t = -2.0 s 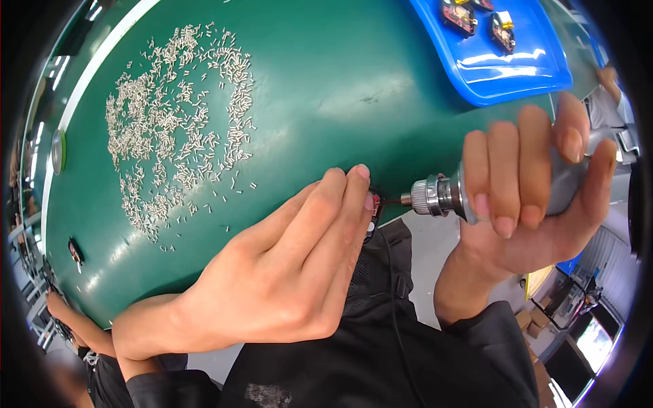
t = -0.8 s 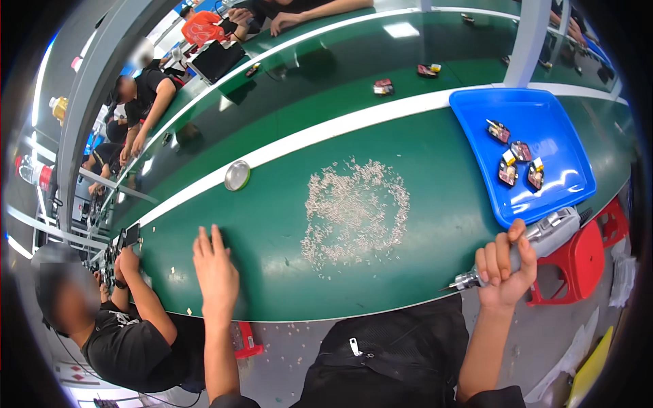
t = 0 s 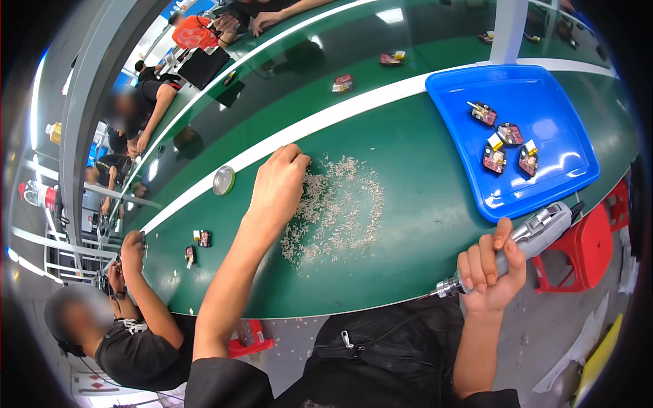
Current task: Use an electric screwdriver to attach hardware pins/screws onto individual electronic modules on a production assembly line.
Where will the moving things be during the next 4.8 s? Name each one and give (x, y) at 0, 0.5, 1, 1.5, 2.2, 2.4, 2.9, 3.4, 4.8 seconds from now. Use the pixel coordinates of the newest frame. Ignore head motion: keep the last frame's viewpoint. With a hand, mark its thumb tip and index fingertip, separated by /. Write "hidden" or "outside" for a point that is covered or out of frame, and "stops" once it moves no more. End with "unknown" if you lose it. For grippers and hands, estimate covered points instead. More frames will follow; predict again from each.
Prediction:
silver electric screwdriver: (510, 250) (511, 250) (511, 250) (508, 251) (508, 254) (505, 256) (461, 319) (462, 319) (489, 257)
black and red electronic module: (342, 84) (342, 84) (342, 84) (342, 84) (342, 84) (342, 84) hidden hidden (271, 121)
tiny silver screw: hidden hidden hidden hidden hidden hidden (379, 329) (380, 328) (396, 296)
left hand: (300, 168)/(305, 160) (300, 169)/(304, 162) (298, 163)/(298, 159) (293, 166)/(294, 161) (282, 183)/(280, 181) (304, 257)/(304, 259) (369, 327)/(378, 329) (378, 325)/(383, 330) (273, 129)/(273, 111)
right hand: (513, 240)/(502, 245) (513, 237)/(502, 240) (512, 233)/(501, 239) (512, 232)/(501, 238) (514, 235)/(504, 241) (517, 236)/(505, 240) (527, 297)/(507, 299) (527, 295)/(505, 296) (496, 241)/(484, 246)

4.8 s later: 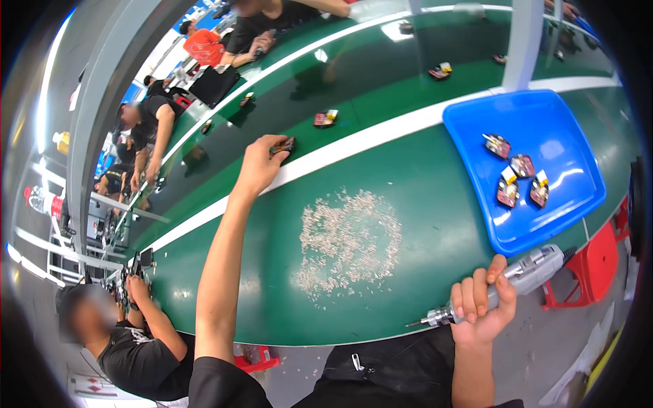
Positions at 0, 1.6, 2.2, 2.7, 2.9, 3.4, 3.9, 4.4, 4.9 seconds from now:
silver electric screwdriver: (498, 287) (522, 300) (495, 291) (500, 297) (515, 289) (505, 280) (508, 280) (511, 281) (511, 289)
black and red electronic module: (283, 148) (445, 305) (449, 304) (441, 302) (352, 288) (184, 273) stops
tiny silver screw: (408, 325) (455, 303) hidden hidden hidden hidden hidden hidden hidden
left hand: (285, 156)/(285, 137) (418, 308)/(437, 293) (423, 311)/(438, 296) (418, 320)/(431, 301) (338, 305)/(354, 286) (224, 252)/(217, 234) (299, 209)/(300, 201) (295, 206)/(299, 199) (314, 257)/(317, 257)
right hand: (504, 272)/(494, 277) (572, 279)/(542, 286) (540, 271)/(513, 283) (500, 304)/(494, 297) (547, 278)/(533, 279) (514, 269)/(503, 272) unknown

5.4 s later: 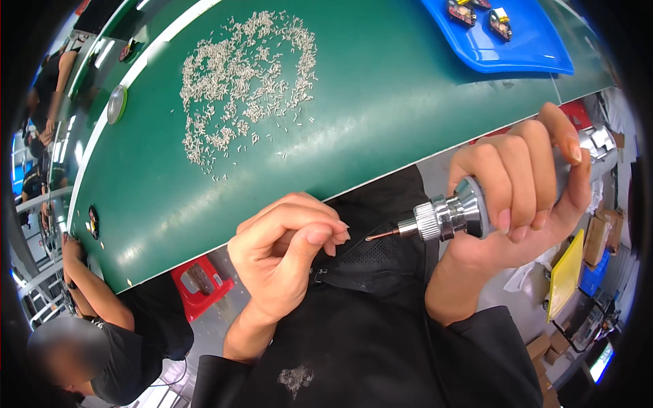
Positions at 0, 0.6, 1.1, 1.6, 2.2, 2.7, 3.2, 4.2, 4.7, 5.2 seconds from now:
silver electric screwdriver: (505, 194) (507, 203) (493, 213) (490, 222) (494, 188) (489, 127) (486, 123) (494, 168) (483, 158) (541, 133)
black and red electronic module: (127, 49) (127, 49) (127, 49) (127, 49) (127, 49) (127, 49) (90, 88) (437, 129) (432, 126) (429, 131)
tiny silver screw: hidden (347, 225) (354, 236) (355, 235) (356, 216) (379, 167) (370, 176) hidden hidden hidden
left hand: (332, 225)/(332, 226) (339, 223)/(350, 211) (338, 233)/(363, 226) (342, 232)/(361, 225) (381, 227)/(360, 184) (100, 102)/(98, 96) (102, 99)/(98, 84) (394, 140)/(411, 119) (382, 154)/(413, 126) (379, 164)/(408, 128)
right hand: (585, 156)/(572, 157) (582, 169)/(568, 162) (581, 181)/(564, 174) (584, 205)/(566, 194) (574, 162)/(556, 151) (509, 98)/(499, 100) (497, 100)/(486, 101) (481, 162)/(471, 161) (470, 154)/(457, 159) (595, 118)/(570, 115)

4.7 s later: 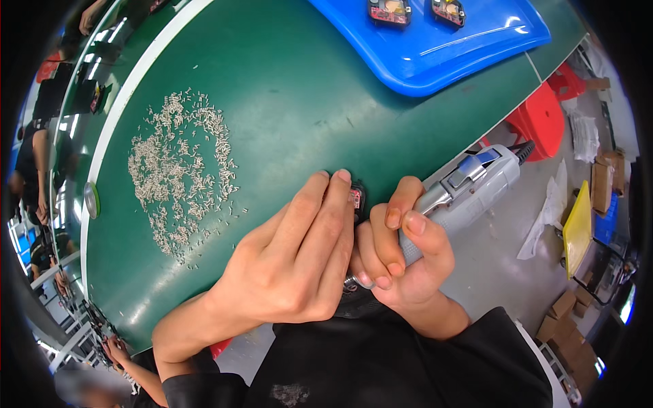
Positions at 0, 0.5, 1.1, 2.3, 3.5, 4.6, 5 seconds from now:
silver electric screwdriver: (434, 212) (505, 190) (460, 165) (420, 146) (395, 301) (390, 310) (393, 302)
black and red electronic module: (355, 202) (361, 208) (361, 203) hidden (115, 284) stops
left hand: (322, 220)/(343, 192) (322, 230)/(340, 193) (327, 238)/(337, 198) (130, 272)/(112, 261) (253, 321)/(273, 312) (266, 321)/(288, 314) (270, 321)/(292, 314)
right hand: (417, 211)/(399, 222) (596, 156)/(553, 165) (574, 100)/(507, 133) (448, 103)/(431, 137) (542, 264)/(480, 303) (556, 267)/(479, 324) (562, 263)/(477, 314)

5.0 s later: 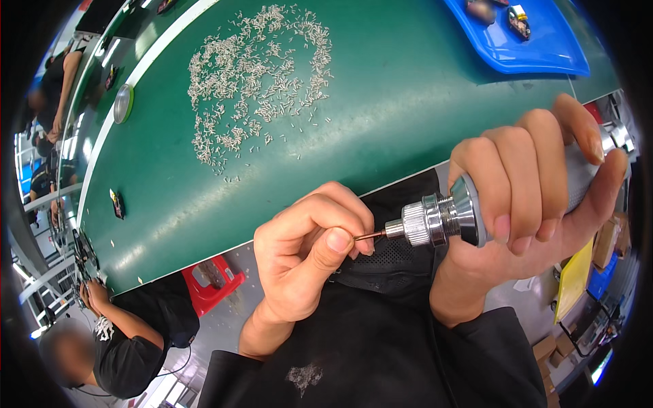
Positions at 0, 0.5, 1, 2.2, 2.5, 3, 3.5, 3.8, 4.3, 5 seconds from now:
silver electric screwdriver: (508, 197) (505, 192) (510, 125) (513, 119) (522, 165) (504, 169) (531, 153) (563, 131) (538, 109) (546, 76)
black and red electronic module: (110, 78) (110, 78) (110, 78) (290, 36) (429, 117) (439, 139) (429, 150) (431, 154) (431, 154) (421, 142)
tiny silver screw: (356, 239) (373, 227) hidden (382, 180) (402, 241) hidden hidden hidden hidden hidden
left hand: (346, 234)/(363, 238) (373, 220)/(364, 223) (270, 202)/(230, 170) (241, 83)/(279, 22) (387, 148)/(419, 107) (399, 148)/(424, 120) (394, 159)/(421, 125) (390, 163)/(418, 132) (392, 158)/(413, 132) (373, 187)/(400, 147)
right hand: (613, 157)/(591, 152) (602, 153)/(576, 154) (568, 89)/(544, 91) (520, 101)/(506, 100) (523, 157)/(507, 162) (486, 165)/(469, 165) (541, 153)/(517, 160) (616, 111)/(592, 109) (597, 76)/(570, 79) (588, 87)/(553, 81)

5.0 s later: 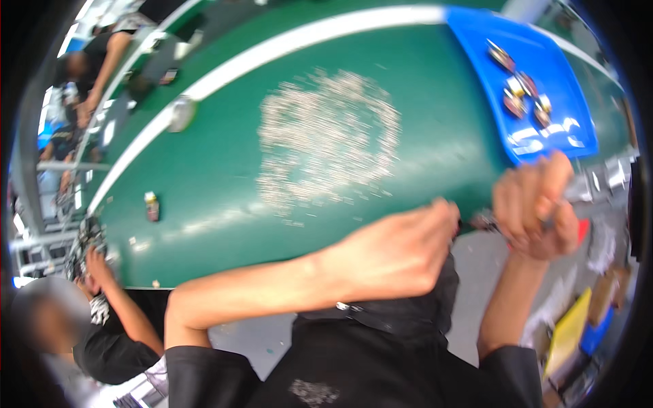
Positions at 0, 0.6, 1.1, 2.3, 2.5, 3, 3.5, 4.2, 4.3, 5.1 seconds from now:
silver electric screwdriver: (551, 199) (520, 194) (523, 191) (516, 267) (519, 268) (517, 217) (514, 209) (521, 250) (520, 255) (509, 243)
black and red electronic module: (455, 222) (161, 190) (161, 190) (161, 190) (161, 190) (161, 190) (161, 190) (161, 190) (161, 190) hidden
black and red electronic module: (168, 75) (168, 75) (168, 75) (168, 75) (168, 75) (168, 75) (143, 115) (465, 189) (467, 190) (479, 212)
tiny silver screw: hidden hidden hidden (399, 289) (406, 275) (422, 240) (415, 247) (425, 294) (432, 298) hidden
left hand: (412, 251)/(438, 224) (245, 135)/(242, 113) (270, 93)/(270, 88) (391, 286)/(400, 287) (400, 271)/(398, 273) (180, 130)/(179, 114) (147, 117)/(142, 108) (436, 207)/(469, 180) (440, 207)/(473, 180) (440, 223)/(467, 203)
right hand: (576, 208)/(555, 201) (534, 173)/(525, 175) (533, 179)/(524, 183) (573, 243)/(564, 246) (571, 250)/(559, 254) (543, 195)/(534, 197) (526, 195)/(514, 201) (527, 240)/(517, 244) (523, 245)/(513, 250) (490, 239)/(479, 243)

